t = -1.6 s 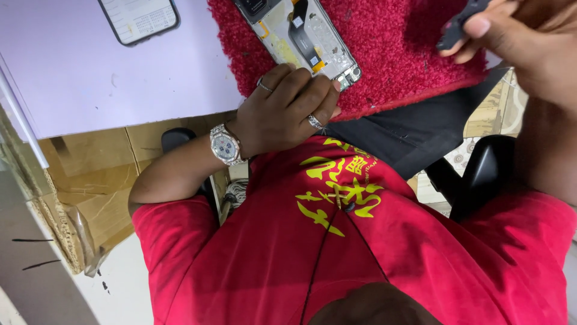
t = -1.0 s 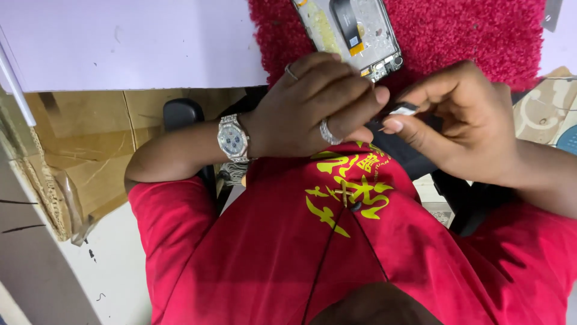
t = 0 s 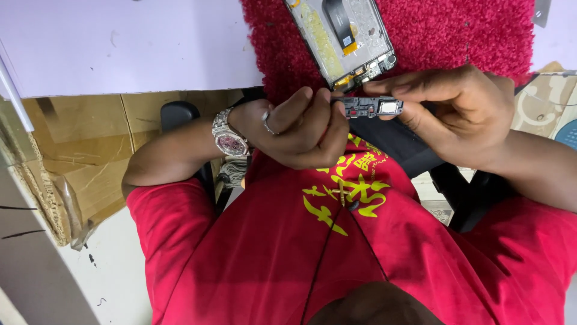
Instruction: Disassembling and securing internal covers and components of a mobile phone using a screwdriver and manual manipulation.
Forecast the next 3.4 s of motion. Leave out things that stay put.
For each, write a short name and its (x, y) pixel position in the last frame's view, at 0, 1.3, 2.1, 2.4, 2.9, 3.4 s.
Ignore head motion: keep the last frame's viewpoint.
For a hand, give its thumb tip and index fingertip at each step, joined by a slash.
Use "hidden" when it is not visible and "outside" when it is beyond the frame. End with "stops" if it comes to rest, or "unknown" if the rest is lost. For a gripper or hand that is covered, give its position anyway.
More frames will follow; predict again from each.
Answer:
opened smartphone: (338, 25) (328, 16) (330, 23) (333, 25) stops
black plastic speaker cover: (365, 107) (364, 68) (362, 71) (361, 69) (357, 73) (371, 69)
left hand: (332, 112)/(337, 108) (353, 90)/(357, 92) (351, 100)/(346, 64) (347, 96)/(348, 63) (337, 84)/(335, 83) (348, 97)/(353, 69)
right hand: (399, 110)/(407, 92) (371, 90)/(377, 76) (376, 82)/(360, 77) (376, 84)/(359, 77) (367, 82)/(357, 79) (455, 30)/(477, 10)

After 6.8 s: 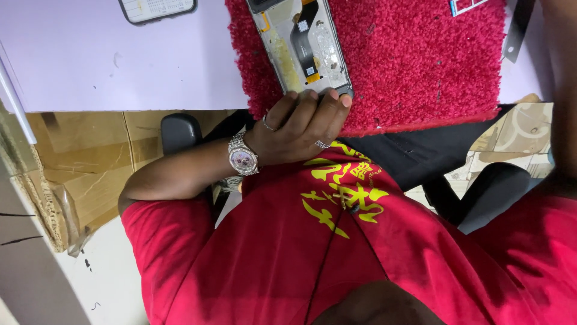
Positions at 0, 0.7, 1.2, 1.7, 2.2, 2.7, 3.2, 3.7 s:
opened smartphone: (298, 36) (299, 39) (302, 40) (302, 41) (302, 42) (307, 42) (311, 40) (305, 37)
green-handled screwdriver: hidden hidden (438, 37) (416, 41) (412, 43) (373, 85) (380, 81) (387, 76)
left hand: (337, 93)/(346, 97) (338, 96)/(345, 98) (335, 94)/(343, 102) (333, 93)/(341, 100) (334, 95)/(343, 99) (333, 128)/(340, 97) (327, 131)/(336, 106) (324, 121)/(333, 103)

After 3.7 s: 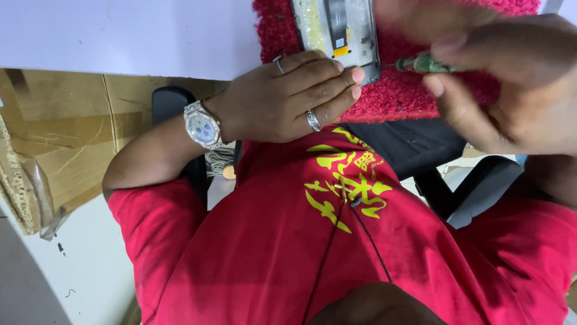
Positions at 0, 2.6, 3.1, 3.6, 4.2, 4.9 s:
opened smartphone: (334, 14) (300, 41) stops
black plastic speaker cover: (367, 71) (380, 15) stops
green-handled screwdriver: (433, 63) hidden hidden outside outside outside
left hand: (344, 108)/(357, 89) (371, 98)/(390, 43) (382, 94)/(381, 40) (381, 78)/(382, 39) (382, 70)/(382, 39) (378, 68)/(380, 38)

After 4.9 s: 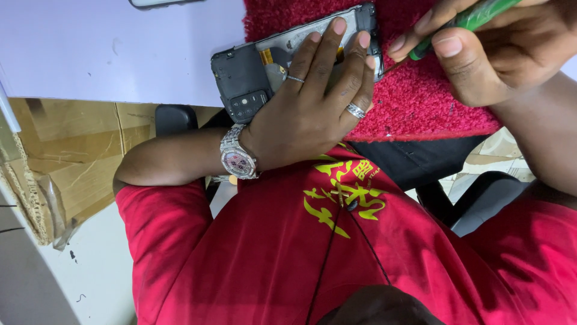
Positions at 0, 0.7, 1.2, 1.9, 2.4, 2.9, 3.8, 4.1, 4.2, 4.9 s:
opened smartphone: (295, 62) (295, 62) (296, 62) (295, 61) (295, 59) (280, 68) stops
black plastic speaker cover: (373, 41) (376, 42) (375, 42) (375, 42) (376, 18) (351, 23) stops
green-handled screwdriver: (451, 26) (451, 30) (452, 29) hidden hidden (551, 77) (542, 81) (538, 81) (537, 79) (519, 78)
left hand: (370, 92)/(372, 63) (369, 86)/(372, 76) (373, 86)/(372, 82) (376, 84)/(367, 81) (379, 54)/(379, 60) (389, 81)/(398, 80) (385, 76)/(400, 75) (384, 76)/(398, 76) (383, 78)/(397, 74) (363, 75)/(385, 14)
right hand: (443, 32)/(427, 21) (441, 36)/(455, 15) (446, 40)/outside unknown

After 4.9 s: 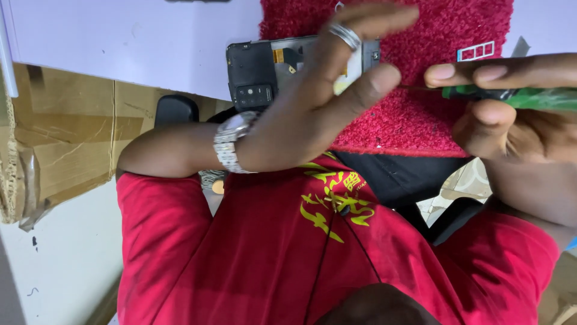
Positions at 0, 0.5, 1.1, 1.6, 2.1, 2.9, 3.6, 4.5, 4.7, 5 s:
black plastic speaker cover: (371, 56) (371, 56) (371, 56) (376, 65) (375, 65) (377, 66) (381, 71) (385, 67) stops
green-handled screwdriver: (500, 96) (460, 92) (468, 79) (463, 84) (466, 82) (461, 71) (468, 63) (512, 143) (522, 161) (512, 149)
right hand: (496, 89)/(498, 66) (457, 102)/(446, 88) (461, 63)/(448, 61) (431, 94)/(512, 70) (431, 87)/(450, 71) (424, 74)/(533, 29) (446, 64)/(443, 61) unknown

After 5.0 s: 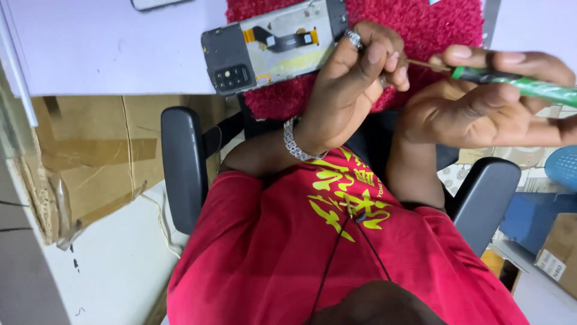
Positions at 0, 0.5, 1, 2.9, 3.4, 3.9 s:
black plastic speaker cover: (338, 18) (338, 18) (338, 18) (339, 32) (341, 32) (343, 32)
green-handled screwdriver: (500, 80) (501, 80) (502, 69) (398, 36) (405, 32) hidden
left hand: (381, 51)/(386, 61) (387, 49)/(390, 55) (406, 94)/(407, 45) (369, 124)/(339, 46) (376, 104)/(337, 47) (379, 104)/(339, 42)
right hand: (517, 92)/outside (506, 81)/outside (529, 75)/outside (385, 46)/(425, 4) (378, 45)/(419, 6) unknown

